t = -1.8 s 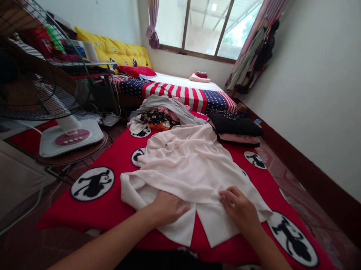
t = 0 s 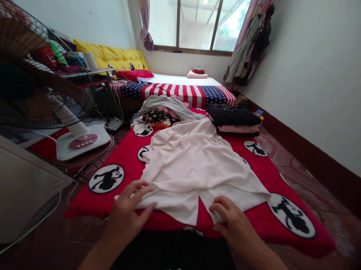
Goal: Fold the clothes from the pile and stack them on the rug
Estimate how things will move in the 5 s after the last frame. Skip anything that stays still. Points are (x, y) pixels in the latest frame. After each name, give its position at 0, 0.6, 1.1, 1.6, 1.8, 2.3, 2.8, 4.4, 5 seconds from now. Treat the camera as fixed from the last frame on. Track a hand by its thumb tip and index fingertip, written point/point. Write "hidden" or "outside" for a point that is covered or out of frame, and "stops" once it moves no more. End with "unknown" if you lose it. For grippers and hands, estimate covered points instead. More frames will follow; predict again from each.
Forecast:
pale pink blazer: (195, 169) (195, 164) (194, 169) (193, 170) (194, 170) (196, 174) (191, 174) (184, 167) (185, 164)
left hand: (153, 203)/(154, 192) (192, 205)/(200, 203) (190, 220)/(195, 219) (142, 192)/(150, 185) (140, 195)/(145, 192) (138, 224)/(141, 226) (152, 179)/(154, 178) (139, 152)/(137, 154) (142, 133)/(142, 131)
right hand: (220, 224)/(210, 213) (203, 209)/(198, 211) (233, 198)/(225, 195) (235, 188)/(233, 187) (250, 194)/(249, 191) (264, 209)/(265, 209) (224, 180)/(223, 179) (202, 169)/(202, 172) (203, 169)/(202, 172)

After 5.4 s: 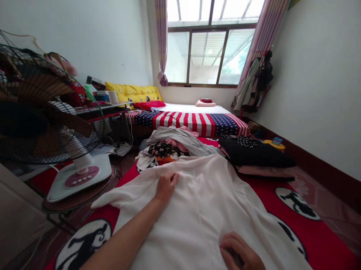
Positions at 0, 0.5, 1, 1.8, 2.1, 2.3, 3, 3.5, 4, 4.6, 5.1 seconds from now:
pale pink blazer: (200, 214) (183, 199) (176, 196) (190, 202) (190, 206) (194, 211) (193, 232) (193, 218) stops
left hand: (179, 174)/(180, 180) (176, 174)/(177, 183) (167, 171)/(169, 164) (180, 182)/(168, 163) (183, 186)/(171, 167) (183, 184)/(171, 167) (181, 195)/(170, 181) (180, 196)/(170, 182) (180, 195)/(171, 182) (177, 199)/(170, 181) (174, 196)/(177, 199)

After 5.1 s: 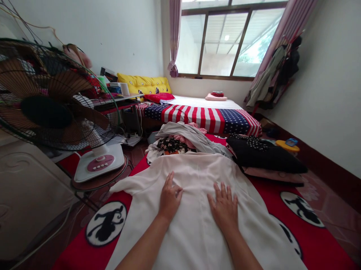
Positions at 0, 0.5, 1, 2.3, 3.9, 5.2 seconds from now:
pale pink blazer: (196, 212) (196, 212) (196, 212) (187, 215) (198, 242) (212, 234)
left hand: (180, 189)/(183, 192) (180, 190)/(184, 190) (181, 191)/(185, 190) (157, 196)/(161, 190) outside/(123, 251) outside

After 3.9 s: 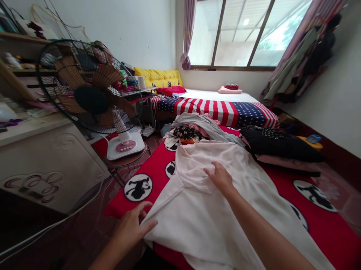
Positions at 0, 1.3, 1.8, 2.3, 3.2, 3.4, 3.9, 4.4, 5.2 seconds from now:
pale pink blazer: (214, 202) (226, 201) (224, 189) (221, 181) (221, 179) (222, 180) (225, 198) (228, 207) (236, 211)
left hand: (154, 220)/(152, 207) outside/(239, 261) (205, 178)/(201, 164) (209, 180)/(208, 170) (210, 181)/(210, 169) (211, 181)/(209, 169) (210, 180)/(211, 170) (216, 185)/(214, 171) (226, 194)/(234, 189)
right hand: (207, 169)/(212, 164) (230, 159)/(232, 158) (225, 157)/(227, 157) (197, 148)/(202, 147) (207, 145)/(204, 144) (200, 156)/(197, 150) (199, 155)/(200, 148) (241, 179)/(242, 180) (291, 217)/(294, 220)

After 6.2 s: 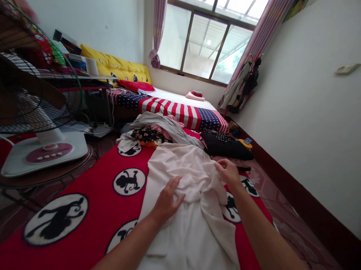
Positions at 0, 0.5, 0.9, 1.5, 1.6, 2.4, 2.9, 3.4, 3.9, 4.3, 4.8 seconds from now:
pale pink blazer: (186, 206) (182, 209) (183, 207) (186, 209) (185, 209) (173, 216) (175, 217) (173, 217) (173, 215) (176, 212) (175, 212)
left hand: (183, 194)/(182, 177) (184, 181)/(177, 172) (202, 171)/(195, 172) (211, 137)/(205, 142) (202, 134)/(196, 138) (149, 169)/(147, 169) (168, 218)/(177, 213) (163, 189)/(162, 189) (162, 180)/(162, 177) (163, 182)/(164, 181) (175, 209)/(182, 198)
right hand: (214, 165)/(214, 165) (219, 231)/(220, 216) (224, 229)/(223, 220) (228, 237)/(226, 234) (221, 243)/(219, 238) outside/(213, 262) outside outside outside outside (185, 258)/(182, 265)

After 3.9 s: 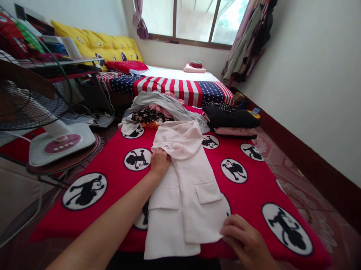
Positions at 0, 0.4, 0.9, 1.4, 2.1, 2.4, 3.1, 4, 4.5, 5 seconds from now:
pale pink blazer: (182, 181) (184, 179) (182, 179) (183, 165) (182, 163) (180, 161) (180, 167) (179, 170) (177, 171) (182, 171)
left hand: (168, 155)/(168, 153) (169, 157)/(170, 156) (182, 176)/(187, 167) (177, 142)/(178, 134) (165, 142)/(166, 145) (168, 149)/(169, 144) (165, 155)/(168, 155) (161, 162)/(168, 151) (170, 147)/(171, 148) (183, 165)/(186, 154)
right hand: (225, 233)/(222, 237) (223, 241)/(224, 249) (194, 210)/(192, 215) (205, 130)/(200, 125) (193, 129)/(192, 126) (181, 137)/(183, 142) (181, 151)/(180, 145) (172, 161)/(171, 147) (187, 149)/(180, 140) (201, 156)/(195, 153)

